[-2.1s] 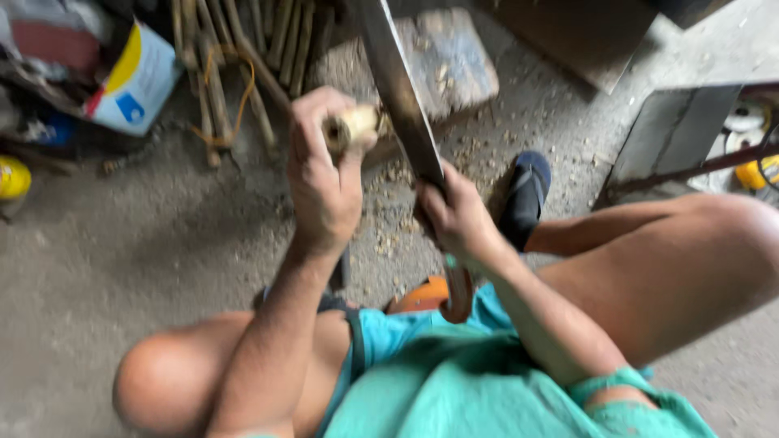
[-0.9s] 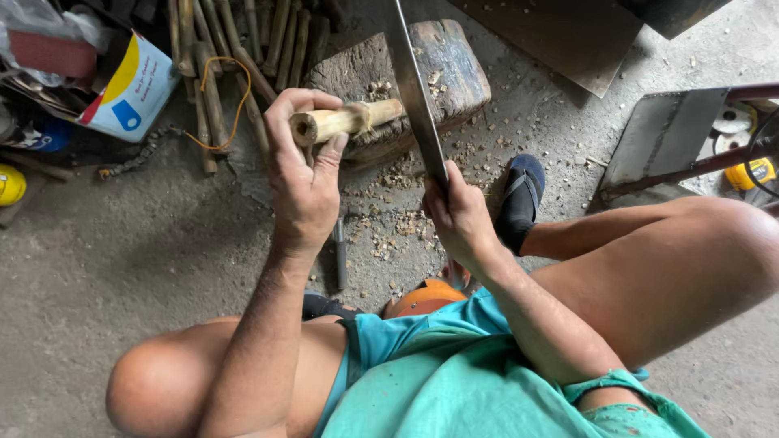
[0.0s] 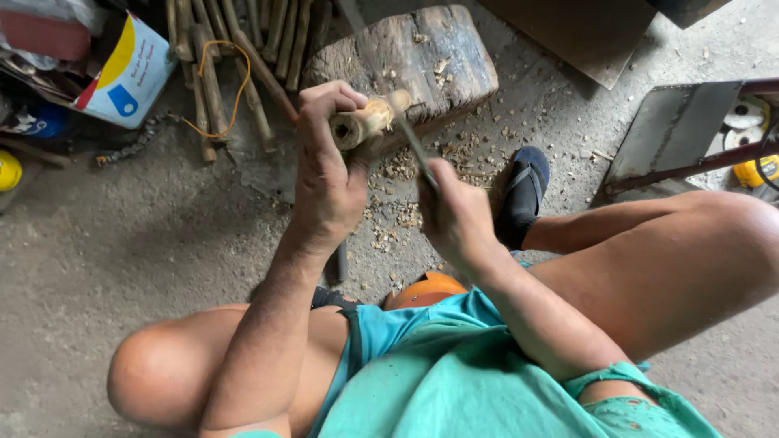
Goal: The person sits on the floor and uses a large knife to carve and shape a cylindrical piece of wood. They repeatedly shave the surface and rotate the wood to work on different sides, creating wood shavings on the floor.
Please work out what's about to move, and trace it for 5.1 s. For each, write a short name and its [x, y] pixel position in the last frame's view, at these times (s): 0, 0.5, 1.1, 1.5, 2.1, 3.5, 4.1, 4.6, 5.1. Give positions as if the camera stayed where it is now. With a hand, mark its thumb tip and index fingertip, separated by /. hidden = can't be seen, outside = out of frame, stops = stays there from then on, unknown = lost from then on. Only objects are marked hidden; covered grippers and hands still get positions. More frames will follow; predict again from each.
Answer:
large knife with curved wooden handle: [404, 124] [410, 124] [434, 117] [396, 118] [411, 123] [442, 107] [384, 126] [375, 118] [380, 111]
short carved bamboo piece with middle node: [371, 117] [365, 119] [355, 121] [349, 130] [355, 124] [353, 113] [342, 144] [345, 135] [350, 132]
left hand: [375, 141]/[354, 107] [374, 125]/[347, 112] [363, 135]/[330, 119] [369, 137]/[335, 116] [373, 139]/[341, 110] [366, 135]/[336, 104] [360, 155]/[326, 131] [366, 145]/[333, 121] [371, 140]/[337, 115]
right hand: [417, 178]/[424, 174] [424, 181]/[427, 174] [436, 191]/[434, 183] [415, 189]/[412, 187] [428, 183]/[424, 184] [438, 184]/[436, 179] [411, 201]/[410, 190] [409, 186]/[411, 180] [409, 181]/[412, 176]

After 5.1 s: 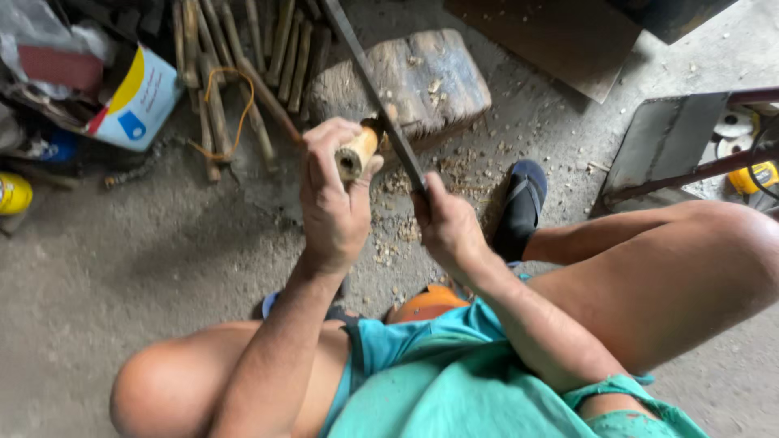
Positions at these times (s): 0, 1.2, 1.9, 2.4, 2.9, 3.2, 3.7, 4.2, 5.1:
large knife with curved wooden handle: [389, 124] [389, 133] [427, 136] [421, 145] [431, 138] [398, 138] [404, 136] [387, 142] [434, 149]
short carved bamboo piece with middle node: [364, 144] [368, 149] [366, 146] [372, 147] [367, 143] [361, 157] [364, 161] [384, 155] [384, 146]
left hand: [383, 151]/[353, 127] [375, 163]/[354, 140] [372, 164]/[355, 145] [379, 169]/[356, 146] [377, 169]/[354, 146] [377, 166]/[355, 147] [382, 164]/[362, 150] [380, 179]/[367, 164] [368, 155]/[374, 140]
right hand: [417, 191]/[420, 187] [418, 199]/[422, 189] [438, 206]/[442, 200] [442, 215]/[443, 205] [441, 211]/[442, 199] [425, 199]/[429, 196] [427, 208]/[428, 202] [427, 204]/[433, 198] [457, 226]/[446, 214]

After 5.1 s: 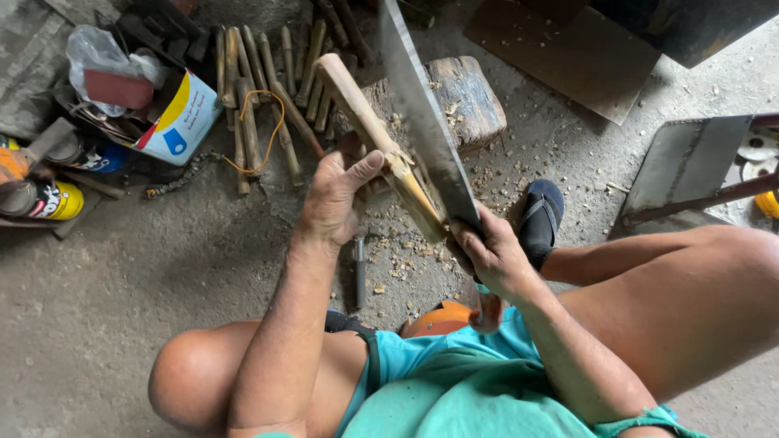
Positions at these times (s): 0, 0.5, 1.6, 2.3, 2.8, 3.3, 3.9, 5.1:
large knife with curved wooden handle: [438, 158] [418, 140] [408, 136] [395, 150] [395, 153] [412, 148] [403, 159] [457, 126]
short carved bamboo piece with middle node: [387, 148] [369, 126] [361, 142] [335, 199] [312, 205] [280, 192] stops
thick pale bamboo piece with flared end: [248, 125] [248, 125] [248, 125] [248, 125] [248, 125] [248, 125] [248, 125] [289, 106]
left hand: [375, 160]/[383, 149] [377, 144]/[362, 124] [393, 152]/[374, 129] [350, 192]/[327, 183] [318, 205]/[306, 201] [282, 160]/[265, 147] [284, 150]/[247, 130] [340, 135]/[330, 111]
right hand: [459, 229]/[450, 219] [443, 207]/[444, 201] [418, 191]/[417, 190] [404, 204]/[403, 207] [405, 207]/[405, 211] [418, 204]/[417, 209] [411, 201]/[408, 204] [457, 196]/[452, 184]

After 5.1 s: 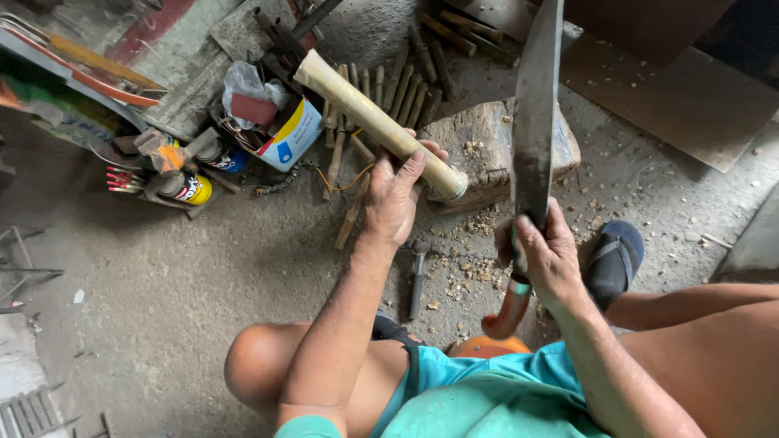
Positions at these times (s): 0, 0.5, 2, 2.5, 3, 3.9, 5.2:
large knife with curved wooden handle: [533, 158] [513, 201] [519, 171] [492, 166] [506, 165] [489, 162] [492, 199]
thick pale bamboo piece with flared end: [381, 127] [424, 163] [427, 168] [462, 170] [444, 162] [450, 155] [432, 173]
left hand: [418, 154]/[415, 133] [444, 208]/[443, 164] [445, 163]/[431, 147] [476, 174]/[467, 161] [462, 164]/[447, 154] [477, 155]/[463, 144] [461, 155]/[443, 150]
right hand: [523, 225]/[520, 213] [513, 245]/[515, 239] [517, 240]/[519, 228] [506, 233]/[510, 218] [513, 225]/[517, 218] [499, 222]/[505, 217] [493, 245]/[493, 242]

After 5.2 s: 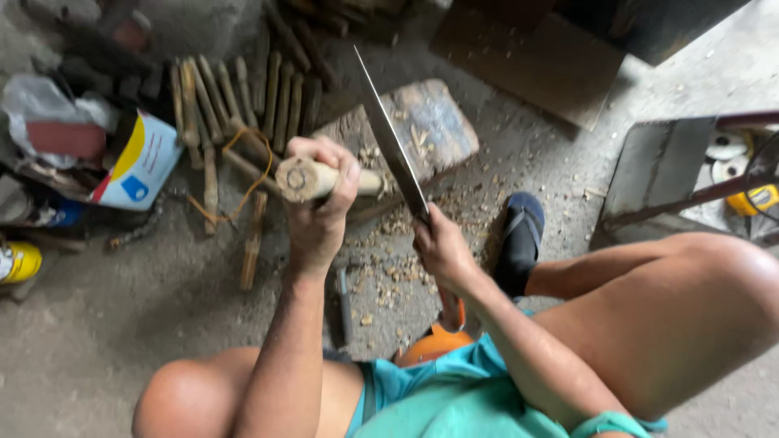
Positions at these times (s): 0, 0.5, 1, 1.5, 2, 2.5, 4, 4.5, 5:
large knife with curved wooden handle: [404, 176] [392, 156] [410, 141] [391, 145] [387, 150] [423, 140] [440, 130] [391, 150] [386, 156]
thick pale bamboo piece with flared end: [331, 181] [336, 155] [340, 147] [333, 151] [332, 157] [333, 142] [332, 145] [329, 149] [333, 159]
left hand: [359, 156]/[336, 154] [356, 145]/[342, 142] [365, 130]/[348, 126] [359, 137]/[344, 140] [363, 140]/[346, 145] [352, 139]/[336, 128] [369, 117]/[348, 115] [346, 122]/[332, 124] [360, 141]/[345, 144]
right hand: [416, 224]/[416, 222] [421, 215]/[426, 215] [425, 202]/[427, 196] [416, 203]/[423, 203] [414, 208]/[419, 208] [435, 204]/[433, 196] [442, 195]/[443, 193] [418, 212]/[421, 215] [411, 214]/[416, 207]

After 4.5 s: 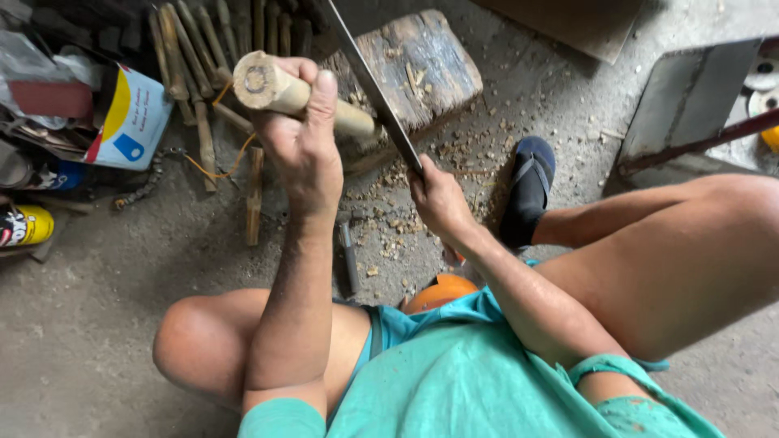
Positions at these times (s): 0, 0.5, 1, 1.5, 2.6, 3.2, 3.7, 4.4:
large knife with curved wooden handle: [383, 109] [378, 116] [377, 104] [441, 86] [385, 103] [430, 95] [420, 73] [393, 98]
thick pale bamboo piece with flared end: [309, 102] [315, 113] [314, 114] [325, 100] [312, 98] [308, 107] [316, 95] [304, 117]
left hand: [326, 71]/[310, 74] [343, 93]/[327, 97] [346, 72]/[326, 80] [343, 65]/[326, 76] [338, 71]/[320, 86] [330, 72]/[316, 88] [345, 75]/[325, 93] [327, 90]/[309, 106]
right hand: [414, 175]/[417, 178] [406, 176]/[411, 169] [409, 167]/[413, 165] [440, 157]/[438, 147] [411, 167]/[417, 161] [437, 168]/[438, 164] [431, 150]/[433, 145] [415, 169]/[414, 172]

